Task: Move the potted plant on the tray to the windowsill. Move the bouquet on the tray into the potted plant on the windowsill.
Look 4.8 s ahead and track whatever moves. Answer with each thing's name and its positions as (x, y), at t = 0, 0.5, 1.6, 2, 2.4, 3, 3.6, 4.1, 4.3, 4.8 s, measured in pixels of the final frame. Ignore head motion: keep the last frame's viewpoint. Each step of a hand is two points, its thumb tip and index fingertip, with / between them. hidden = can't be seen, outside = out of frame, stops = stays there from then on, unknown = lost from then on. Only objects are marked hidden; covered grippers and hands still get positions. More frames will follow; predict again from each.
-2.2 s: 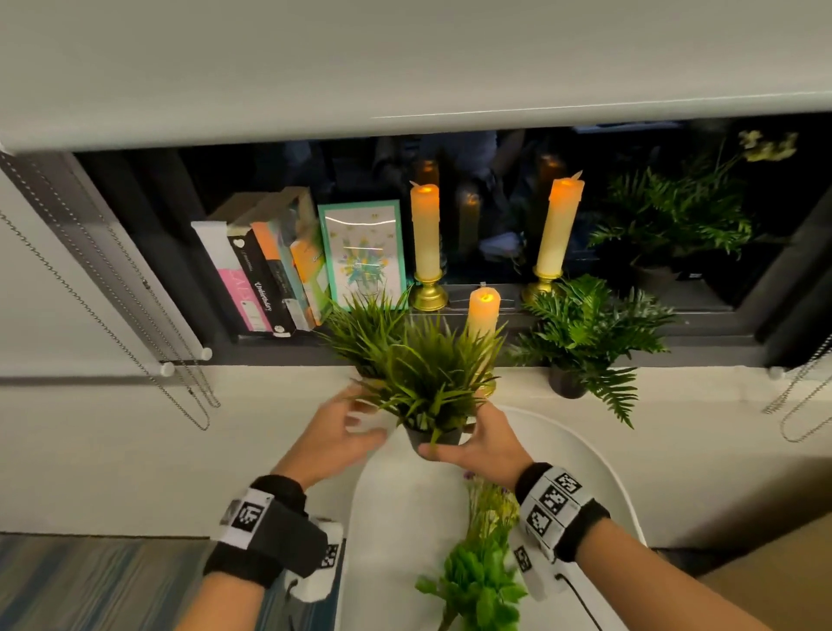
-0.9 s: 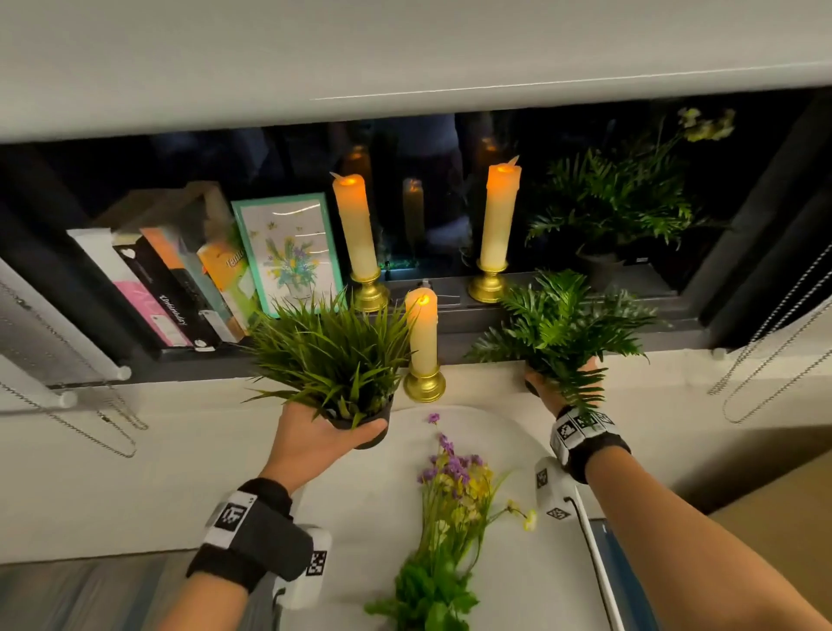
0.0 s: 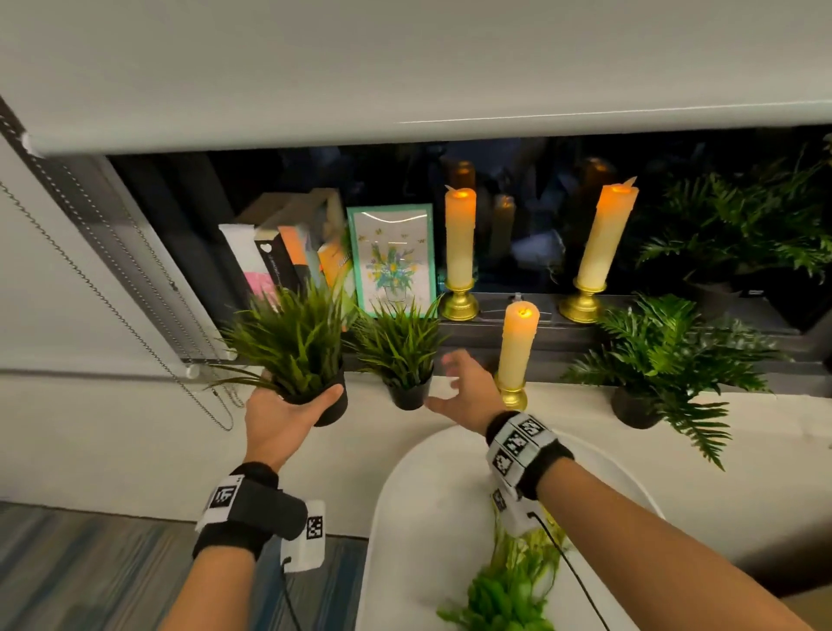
potted grass plant: (299, 358) (317, 361) (348, 353) stops
potted grass plant: (403, 354) (401, 351) (445, 358) stops
purple flower bouquet: (507, 566) (507, 566) (507, 566) (507, 566) (520, 544) (461, 490) (460, 443) (559, 357) (586, 310) (645, 321)
yellow flower bouquet: (517, 579) (517, 579) (517, 579) (517, 579) (526, 583) (564, 539) (558, 557) (550, 561) stops
left hand: (338, 390)/(311, 377) (351, 392)/(331, 376) (361, 406)/(342, 390) (391, 451)/(394, 448) (513, 593)/(503, 564) (428, 493)/(441, 494) (419, 452)/(436, 457) (500, 381)/(524, 386) (519, 363)/(529, 375) (528, 371)/(541, 371)
right hand: (425, 404)/(443, 370) (382, 395)/(425, 354) (435, 411)/(478, 374) (498, 442)/(506, 451) (530, 530)/(554, 552) (563, 508)/(571, 518) (563, 526)/(567, 503) (493, 443)/(489, 425) (521, 393)/(514, 374) (541, 357)/(544, 350)

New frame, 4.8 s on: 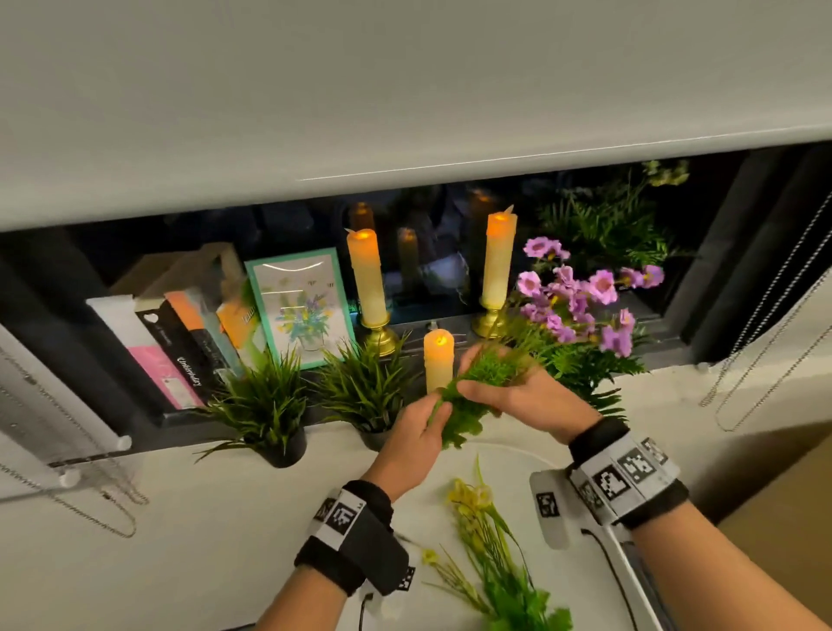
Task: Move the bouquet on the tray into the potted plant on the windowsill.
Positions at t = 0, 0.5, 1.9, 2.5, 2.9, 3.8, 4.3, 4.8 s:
purple flower bouquet: (539, 336) (677, 211) (621, 246) (644, 237) (648, 253) (588, 280) (610, 277) (607, 277)
left hand: (451, 398)/(464, 394) (514, 396)/(517, 368) (544, 393)/(541, 377) (542, 394)/(544, 382) (543, 392)/(543, 378) (548, 393)/(543, 378) (564, 388)/(553, 361) (593, 316)/(578, 318)
right hand: (460, 384)/(461, 376) (593, 255)/(613, 275) (579, 287)/(594, 297) (593, 275)/(625, 295) (592, 291)/(612, 302) (560, 325)/(566, 322) (594, 346)/(591, 311) (591, 334)/(605, 322)

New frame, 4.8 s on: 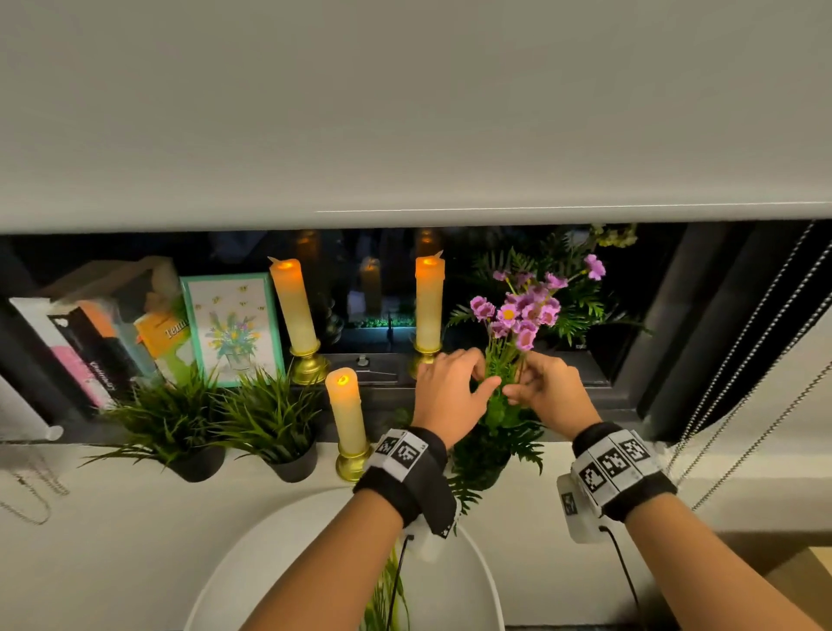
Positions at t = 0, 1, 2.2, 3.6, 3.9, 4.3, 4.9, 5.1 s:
purple flower bouquet: (514, 338) (530, 346) (533, 346) (548, 328) stops
yellow flower bouquet: (386, 599) (386, 599) (386, 599) outside (342, 577) (298, 557) (187, 483) (151, 443)
left hand: (497, 377)/(484, 377) (486, 433)/(470, 407) (484, 427)/(463, 406) outside (284, 627)/(278, 627) (302, 611)/(299, 556) (281, 486)/(281, 460) (253, 451)/(243, 433)
right hand: (503, 395)/(514, 384) (512, 404)/(524, 400) (528, 409)/(536, 396) outside (399, 583)/(393, 591) (379, 545)/(375, 554) (292, 505)/(275, 508) (261, 512)/(258, 504)

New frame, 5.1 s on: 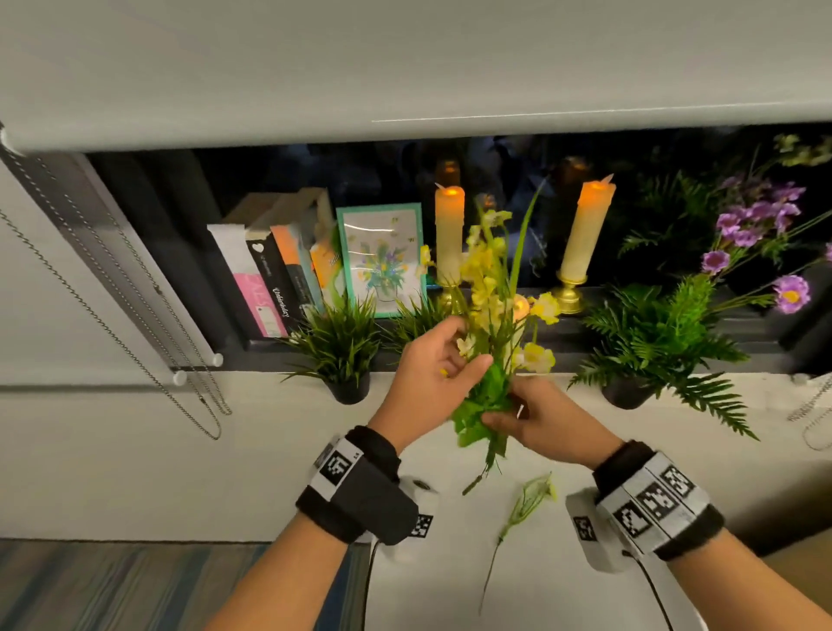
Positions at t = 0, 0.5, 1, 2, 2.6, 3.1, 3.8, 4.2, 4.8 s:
yellow flower bouquet: (491, 332) (475, 209) (412, 247) (423, 283) (414, 287) (398, 295) (434, 289) (443, 289) (410, 312)
left hand: (492, 359)/(482, 342) (444, 364)/(423, 310) (429, 400)/(430, 393) (428, 415)/(432, 401) (423, 420)/(431, 404) (426, 392)/(436, 388) (424, 390)/(432, 388) (433, 398)/(429, 384) (426, 404)/(431, 397)
right hand: (481, 418)/(484, 409) (467, 283)/(472, 283) (436, 300)/(446, 298) (444, 336)/(441, 322) (444, 333)/(444, 322) (453, 328)/(435, 313) (458, 348)/(451, 339) (460, 337)/(462, 335) (451, 326)/(438, 318)

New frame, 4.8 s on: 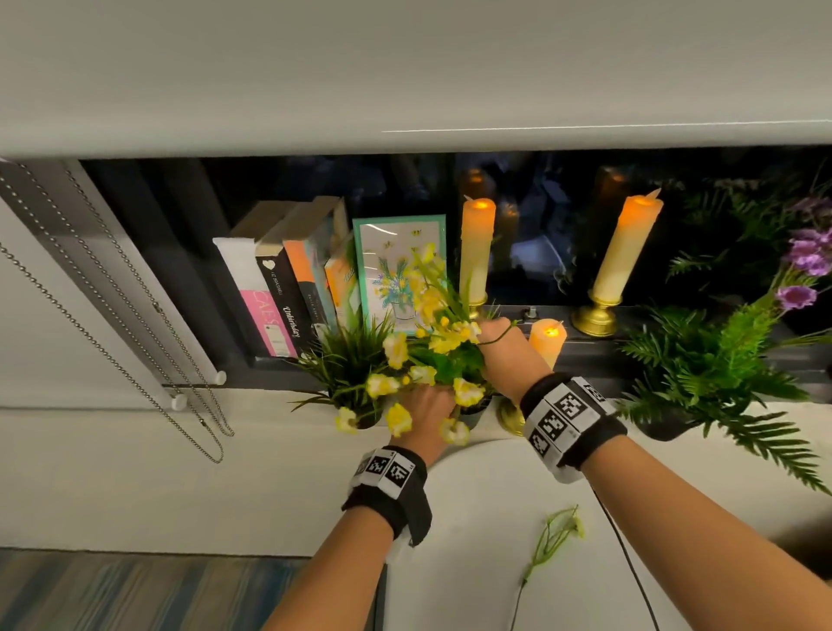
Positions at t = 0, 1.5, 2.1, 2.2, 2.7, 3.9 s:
yellow flower bouquet: (435, 338) (464, 302) stops
small yellow flower sprig: (546, 544) (546, 544) (546, 544) (546, 544) (546, 544) (524, 481)
left hand: (447, 435)/(454, 428) (463, 390)/(446, 374) (456, 382)/(420, 417) (462, 390)/(420, 427) (515, 482)/(488, 496) (488, 508)/(498, 512)
right hand: (478, 351)/(463, 341) (475, 357)/(486, 336) (490, 368)/(497, 362) (492, 371)/(503, 368) (533, 415)/(553, 423) (528, 529)/(535, 526)

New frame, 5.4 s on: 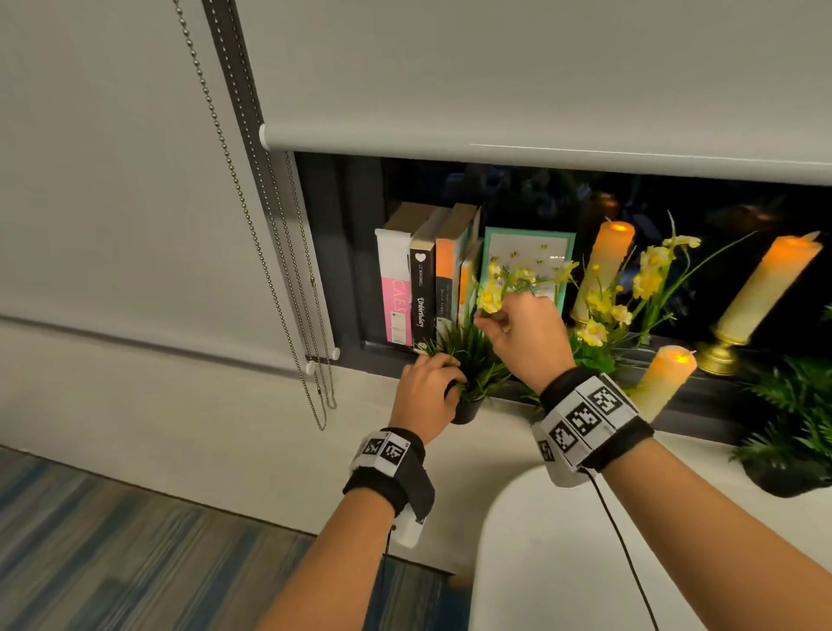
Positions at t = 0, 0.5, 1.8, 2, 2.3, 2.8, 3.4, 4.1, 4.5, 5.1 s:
small yellow flower sprig: (490, 306) (477, 320) (457, 341) stops
left hand: (453, 386)/(465, 380) (454, 381)/(463, 378) (460, 390)/(466, 368) (458, 390)/(463, 368) (458, 388)/(462, 366) (486, 377)/(470, 388) (542, 430)/(530, 431) (623, 457)/(628, 443) (652, 476)/(652, 434) (672, 473)/(664, 444)
right hand: (476, 316)/(494, 328) (472, 327)/(485, 333) (464, 350)/(475, 349) (470, 355)/(466, 347) (490, 349)/(475, 333) (507, 371)/(494, 355) (575, 452)/(581, 462) (656, 376)/(699, 337) (657, 377)/(680, 347) (772, 421)/(789, 405)

